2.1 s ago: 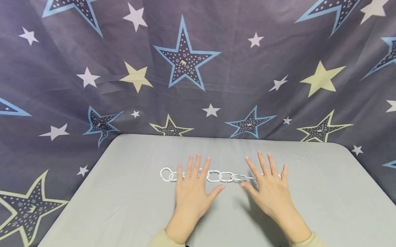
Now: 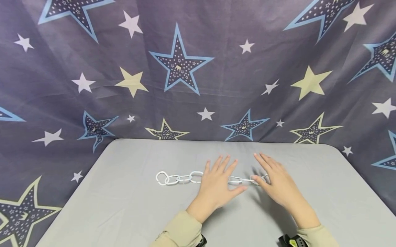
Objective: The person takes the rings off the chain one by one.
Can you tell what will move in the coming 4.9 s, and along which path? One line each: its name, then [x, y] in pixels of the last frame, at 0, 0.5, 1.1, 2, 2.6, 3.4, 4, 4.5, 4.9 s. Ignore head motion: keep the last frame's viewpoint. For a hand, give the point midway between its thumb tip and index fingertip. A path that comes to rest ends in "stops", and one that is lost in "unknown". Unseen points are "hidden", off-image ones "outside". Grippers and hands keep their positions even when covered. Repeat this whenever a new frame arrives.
white plastic ring chain: [199, 177] [199, 177] [199, 177] [199, 177] [212, 177] stops
left hand: [238, 172] [245, 174] [250, 175] [252, 180] [251, 181] [251, 183] [252, 178] [251, 176] [251, 175]
right hand: [248, 164] [258, 162] [261, 164] [266, 169] [266, 181] [266, 187] [267, 183] [267, 180] [267, 177]

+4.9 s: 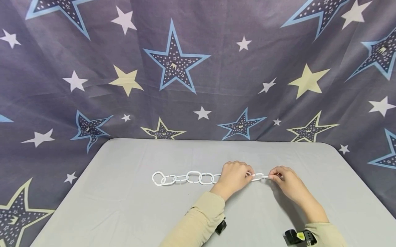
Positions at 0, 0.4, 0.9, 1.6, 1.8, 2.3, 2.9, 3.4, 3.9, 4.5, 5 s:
white plastic ring: [267, 177] [267, 177] [267, 177] [266, 176] [265, 175] [264, 174] [263, 173] [262, 172] [260, 172] [256, 173] [256, 173]
right hand: [264, 176] [263, 175] [263, 173] [262, 172] [262, 172] [261, 171] [260, 170] [258, 170] [257, 170] stops

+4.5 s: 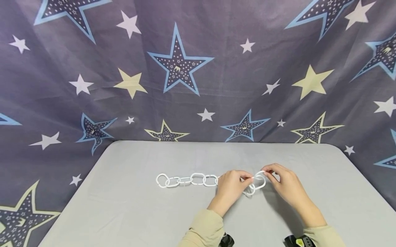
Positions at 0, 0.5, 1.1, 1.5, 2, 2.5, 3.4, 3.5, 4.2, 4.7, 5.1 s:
white plastic ring: [261, 175] [261, 174] [262, 176] [262, 176] [263, 175] [263, 175] [268, 173] [268, 173] [274, 172] [270, 169] [271, 166]
white plastic ring: [259, 183] [260, 184] [262, 187] [263, 188] [262, 189] [262, 188] [261, 186] [261, 186] [260, 185] [259, 183] [258, 183]
right hand: [259, 172] [259, 171] [258, 171] [258, 171] [257, 170] [259, 170] [264, 168] [264, 168] [269, 166] [265, 164] [264, 161]

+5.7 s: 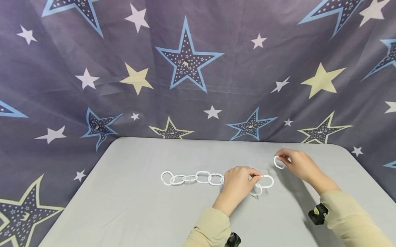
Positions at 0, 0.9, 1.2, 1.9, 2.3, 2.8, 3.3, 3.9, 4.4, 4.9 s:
white plastic ring: [280, 162] [276, 163] [272, 162] stops
white plastic ring: [265, 182] [265, 182] [264, 182] [262, 180] [262, 180] [259, 177] [259, 179] [259, 178] [258, 177] [256, 174]
left hand: [257, 175] [257, 176] [257, 176] [255, 174] [255, 174] [251, 171] [250, 174] [248, 174] [248, 172] [247, 170]
right hand: [272, 157] [271, 158] [267, 157] [264, 157] [264, 157] [262, 157] [258, 166] [254, 176] [249, 178] [242, 178]

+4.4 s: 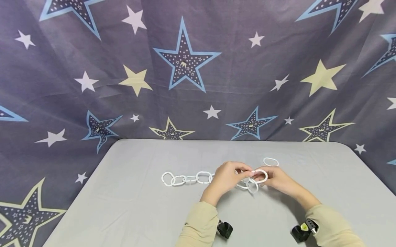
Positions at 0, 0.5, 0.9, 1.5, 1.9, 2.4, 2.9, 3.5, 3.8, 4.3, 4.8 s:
white plastic ring chain: [210, 178] [209, 178] [206, 178] [203, 177] [200, 177] stops
white plastic ring: [259, 176] [257, 174] [254, 172] [250, 170] [246, 167] stops
left hand: [249, 171] [248, 169] [244, 167] [241, 165] [237, 164] [234, 163] [234, 164] stops
right hand: [250, 178] [243, 178] [242, 177] [245, 177] [245, 174] [246, 170] stops

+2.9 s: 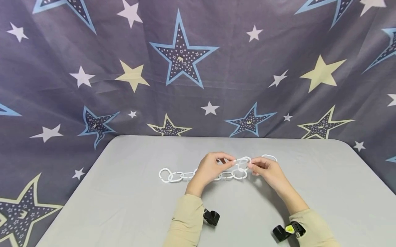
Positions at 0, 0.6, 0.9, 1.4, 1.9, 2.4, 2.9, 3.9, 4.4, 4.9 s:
white plastic ring chain: [194, 174] [195, 174] [195, 175] [195, 175] [195, 175] [195, 175] [195, 175] [220, 177] [223, 177] [229, 176]
white plastic ring: [243, 163] [243, 163] [243, 163] [244, 163] [243, 163] [243, 163] [243, 163] [241, 152] [247, 159] [247, 157]
left hand: [231, 161] [232, 162] [232, 163] [232, 164] [231, 163] [232, 162] [231, 162] [234, 149] [239, 154] [240, 153]
right hand: [245, 165] [244, 165] [244, 164] [244, 164] [243, 165] [244, 164] [243, 164] [252, 170] stops

